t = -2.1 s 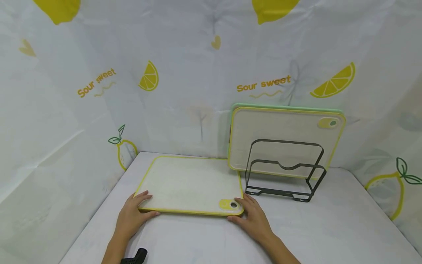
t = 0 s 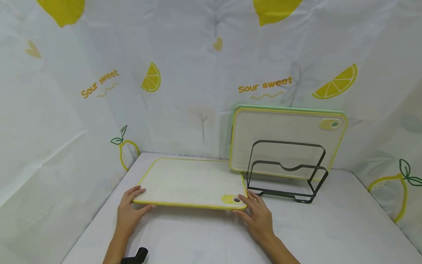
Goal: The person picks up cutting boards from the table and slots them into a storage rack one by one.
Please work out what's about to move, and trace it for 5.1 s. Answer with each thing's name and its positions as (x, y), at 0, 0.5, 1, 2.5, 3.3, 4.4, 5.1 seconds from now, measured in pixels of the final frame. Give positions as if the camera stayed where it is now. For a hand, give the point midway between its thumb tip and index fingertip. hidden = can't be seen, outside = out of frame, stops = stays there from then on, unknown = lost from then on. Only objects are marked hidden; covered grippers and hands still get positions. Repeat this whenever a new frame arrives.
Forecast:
left hand: (153, 199) (154, 200) (154, 200) (149, 200) (146, 194) stops
right hand: (241, 206) (243, 204) (245, 203) (244, 204) (244, 204) (246, 200) (247, 199)

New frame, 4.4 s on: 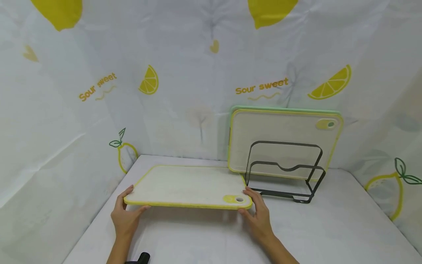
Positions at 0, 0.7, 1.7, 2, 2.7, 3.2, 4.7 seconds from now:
white cutting board with yellow rim: (191, 185) (191, 185) (190, 184) (190, 185) (190, 177) (189, 174) (189, 174)
left hand: (146, 197) (143, 195) (142, 193) (141, 191) (141, 178) (141, 169) (142, 167)
right hand: (244, 201) (245, 199) (245, 198) (245, 196) (246, 184) (247, 176) (248, 175)

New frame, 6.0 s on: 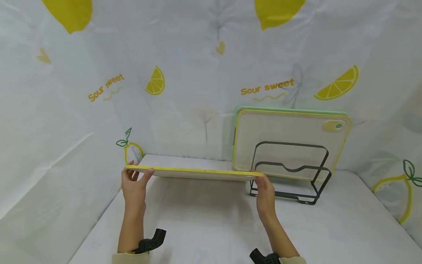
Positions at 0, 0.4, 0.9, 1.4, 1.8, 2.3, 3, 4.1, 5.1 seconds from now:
left hand: (146, 165) (144, 165) (140, 164) (139, 164) (138, 164) (135, 162) (135, 163) (134, 169) (139, 169)

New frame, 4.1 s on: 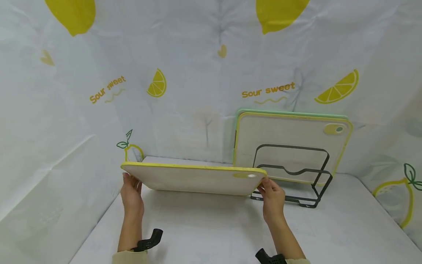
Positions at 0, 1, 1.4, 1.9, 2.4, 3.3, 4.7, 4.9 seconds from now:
white cutting board with yellow rim: (195, 180) (198, 180) (199, 180) (203, 182) (204, 182) (204, 182) (205, 181) (212, 181)
left hand: (134, 170) (140, 170) (138, 170) (142, 170) (144, 169) (146, 172) (146, 170) (152, 170)
right hand: (266, 178) (269, 177) (270, 176) (274, 176) (275, 174) (274, 175) (275, 174) (281, 173)

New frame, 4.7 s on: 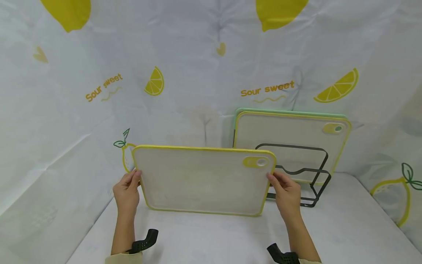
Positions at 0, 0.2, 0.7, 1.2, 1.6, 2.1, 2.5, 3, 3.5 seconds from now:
white cutting board with yellow rim: (204, 181) (211, 181) (225, 182) (235, 181) (244, 170) (258, 157) (272, 145) (291, 133) (303, 126)
left hand: (144, 170) (149, 170) (164, 168) (174, 165) (179, 156) (190, 143) (200, 131) (215, 119) (226, 111)
right hand: (274, 174) (280, 173) (298, 177) (311, 176) (324, 166) (343, 151) (363, 138) (385, 122) (395, 114)

